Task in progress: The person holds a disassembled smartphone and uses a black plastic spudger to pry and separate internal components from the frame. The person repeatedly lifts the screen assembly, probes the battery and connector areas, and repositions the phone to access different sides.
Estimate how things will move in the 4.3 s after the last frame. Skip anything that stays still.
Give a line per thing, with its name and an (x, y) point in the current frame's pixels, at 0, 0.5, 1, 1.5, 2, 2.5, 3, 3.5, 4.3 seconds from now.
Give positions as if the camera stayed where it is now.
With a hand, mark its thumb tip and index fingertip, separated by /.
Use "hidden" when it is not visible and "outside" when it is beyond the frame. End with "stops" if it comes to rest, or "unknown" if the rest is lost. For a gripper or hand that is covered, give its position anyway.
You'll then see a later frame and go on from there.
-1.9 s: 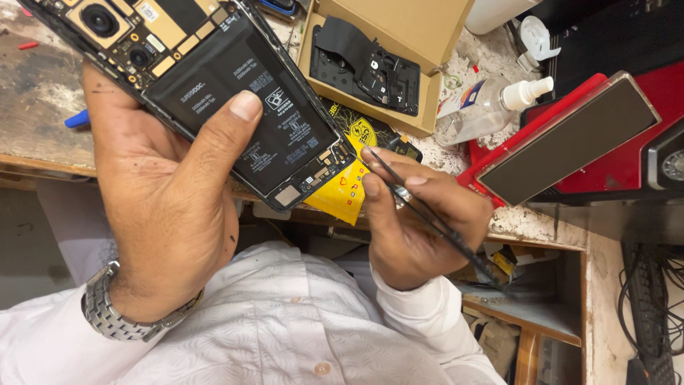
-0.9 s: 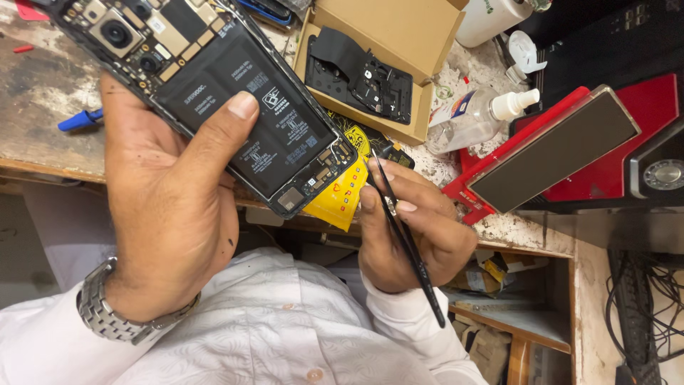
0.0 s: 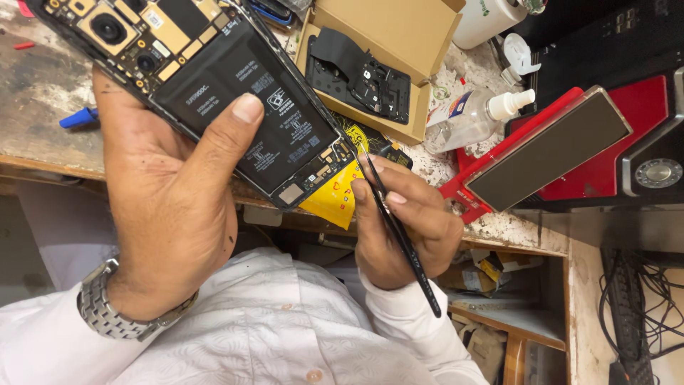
disassembled smartphone: (203, 73) (204, 71) (209, 66) (211, 59) (209, 65) (210, 75) (211, 76) (213, 77) (252, 101)
black tweezers (pry tool): (400, 233) (387, 233) (382, 235) (407, 231) (418, 228) (420, 214) (418, 220) (429, 194) (361, 183)
left hand: (246, 107)/(163, 26) (241, 104)/(166, 30) (246, 97)/(175, 26) (241, 92)/(183, 19) (253, 100)/(168, 28) (259, 111)/(158, 22) (255, 107)/(161, 26) (249, 107)/(172, 30) (262, 66)/(232, 22)
right hand: (357, 188)/(401, 197) (353, 186)/(393, 196) (351, 184)/(386, 201) (371, 188)/(415, 196) (375, 183)/(402, 186) (377, 173)/(403, 177) (378, 174)/(402, 180) (395, 171)/(410, 174) (387, 157)/(373, 134)

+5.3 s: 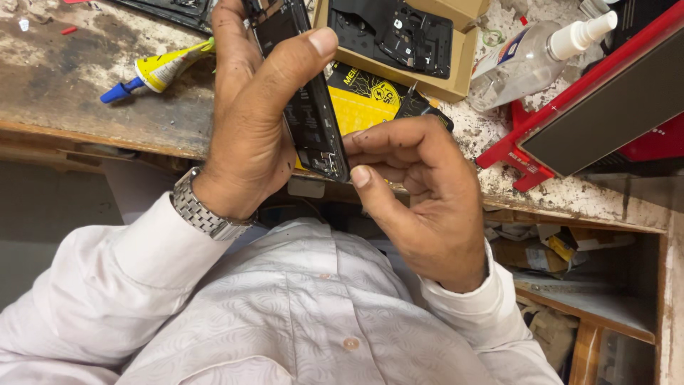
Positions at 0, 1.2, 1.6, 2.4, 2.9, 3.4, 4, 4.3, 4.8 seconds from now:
disassembled smartphone: (294, 64) (283, 48) (276, 43) (278, 51) (286, 62) (288, 68) (284, 72) (289, 72) (290, 74)
left hand: (317, 38)/outside (306, 33)/outside (306, 33)/outside (288, 34)/outside (290, 39)/outside (292, 41)/(261, 1) (291, 47)/outside (298, 44)/outside (297, 45)/outside
right hand: (359, 174)/(370, 142) (371, 153)/(382, 138) (365, 139)/(375, 131) (364, 149)/(368, 144) (367, 161)/(369, 157) (367, 166)/(373, 165) (366, 172)/(362, 162) (367, 165)/(375, 155) (370, 167)/(365, 160)

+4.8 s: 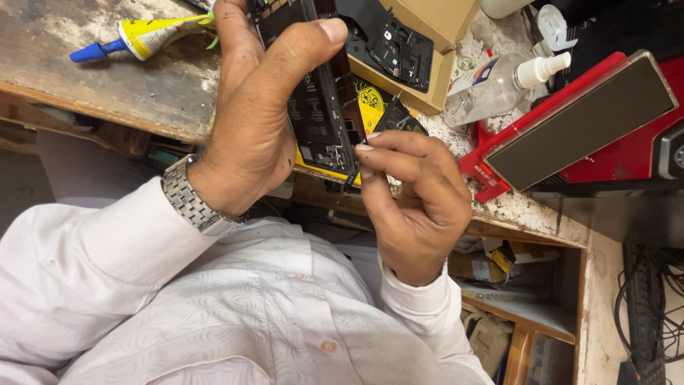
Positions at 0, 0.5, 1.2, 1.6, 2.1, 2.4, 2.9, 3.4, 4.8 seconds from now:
disassembled smartphone: (303, 62) (318, 70) (325, 71) (315, 54) (335, 38) (336, 38) (341, 38) (358, 30) (350, 54)
left hand: (322, 32)/outside (317, 37)/outside (331, 38)/(315, 7) (346, 39)/outside (376, 41)/outside (377, 38)/outside (383, 37)/(322, 2) (395, 42)/outside (353, 6)/outside
right hand: (368, 166)/(367, 158) (373, 173)/(395, 177) (376, 177)/(415, 178) (381, 169)/(418, 167) (391, 158)/(422, 150) (392, 158)/(424, 150) (393, 154)/(422, 138) (397, 153)/(419, 139) (374, 179)/(387, 170)

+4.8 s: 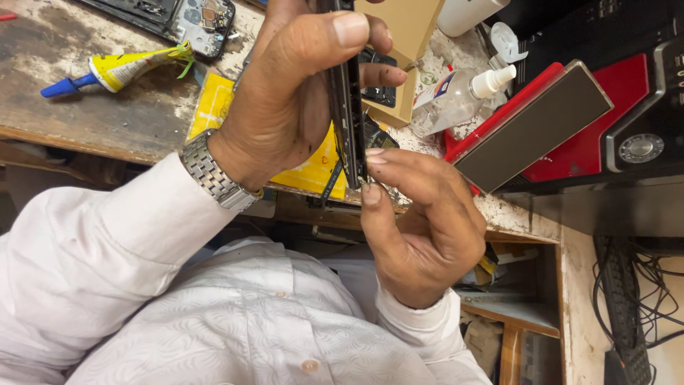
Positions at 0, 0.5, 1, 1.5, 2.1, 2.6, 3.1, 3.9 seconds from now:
disassembled smartphone: (342, 70) (348, 74) (311, 83) (305, 89) (322, 114) (325, 118) (325, 119) (341, 127)
black tweezers (pry tool): (337, 173) (337, 173) (347, 159) (487, 132) (442, 130) (414, 132) (398, 125) (416, 137)
left hand: (345, 29)/outside (346, 30)/(357, 21) (311, 50)/(311, 8) (309, 64)/(311, 25) (331, 104)/(335, 49) (337, 112)/(343, 55) (338, 110)/(350, 72) (352, 114)/(361, 87)
right hand: (369, 181)/(380, 172) (399, 182)/(419, 167) (364, 157)/(354, 140) (439, 139)/(458, 119) (398, 166)/(404, 151) (365, 173)/(375, 156) (362, 162)/(374, 155) (376, 164)/(385, 156)

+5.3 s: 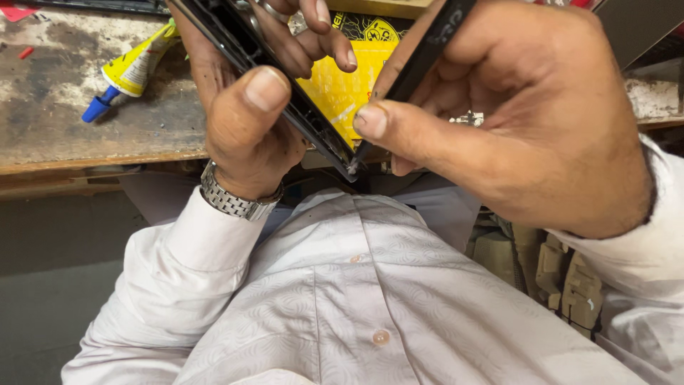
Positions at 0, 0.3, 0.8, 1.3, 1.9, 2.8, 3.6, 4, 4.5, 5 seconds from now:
disassembled smartphone: (251, 64) (231, 69) (244, 62) (268, 57) (273, 51) (272, 39) (277, 63) (281, 73) (290, 72) (293, 78)
black tweezers (pry tool): (417, 64) (548, 69) (443, 111) (399, 146) (439, 120) (471, 158) (420, 225) (400, 237) (393, 238) (382, 242)
left hand: (275, 86)/outside (233, 70)/outside (253, 71)/outside (276, 52)/outside (263, 18)/outside outside (250, 12)/outside (260, 20)/outside (281, 25)/outside (282, 33)/outside
right hand: (378, 123)/(383, 97) (492, 52)/(491, 71) (362, 156)/(373, 138) (367, 143)/(372, 136) (373, 148)/(377, 127) (372, 155)/(383, 140) (370, 172)/(355, 166) (366, 175)/(342, 191) (362, 170)/(337, 198) (363, 172)/(330, 206)

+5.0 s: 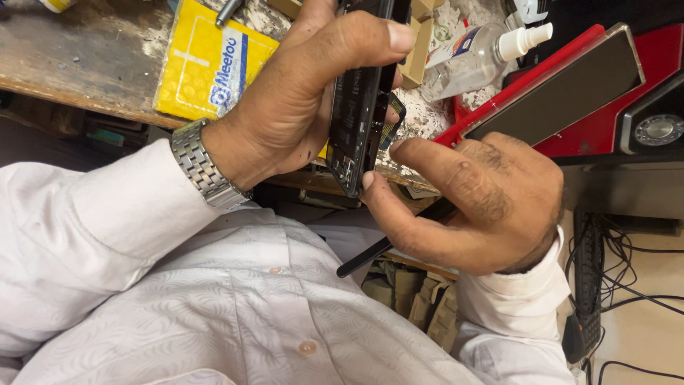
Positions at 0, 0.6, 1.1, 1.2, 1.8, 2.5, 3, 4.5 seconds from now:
disassembled smartphone: (366, 75) (371, 77) (377, 72) (380, 72) (411, 66) (381, 32) (385, 40) (359, 25)
black tweezers (pry tool): (401, 235) (402, 249) (403, 253) (392, 246) (444, 235) (456, 186) (401, 168) (443, 119)
left hand: (395, 36)/outside (377, 27)/(413, 30) (377, 15)/(423, 38) (382, 19)/(425, 35) (449, 28)/outside (427, 44)/outside (427, 68)/outside (400, 41)/outside
right hand: (388, 174)/(367, 194) (354, 197)/(394, 166) (362, 203)/(377, 191) (368, 196)/(375, 195) (394, 180)/(425, 143) (422, 144)/(435, 130) (424, 119)/(430, 125) (415, 118)/(409, 113)

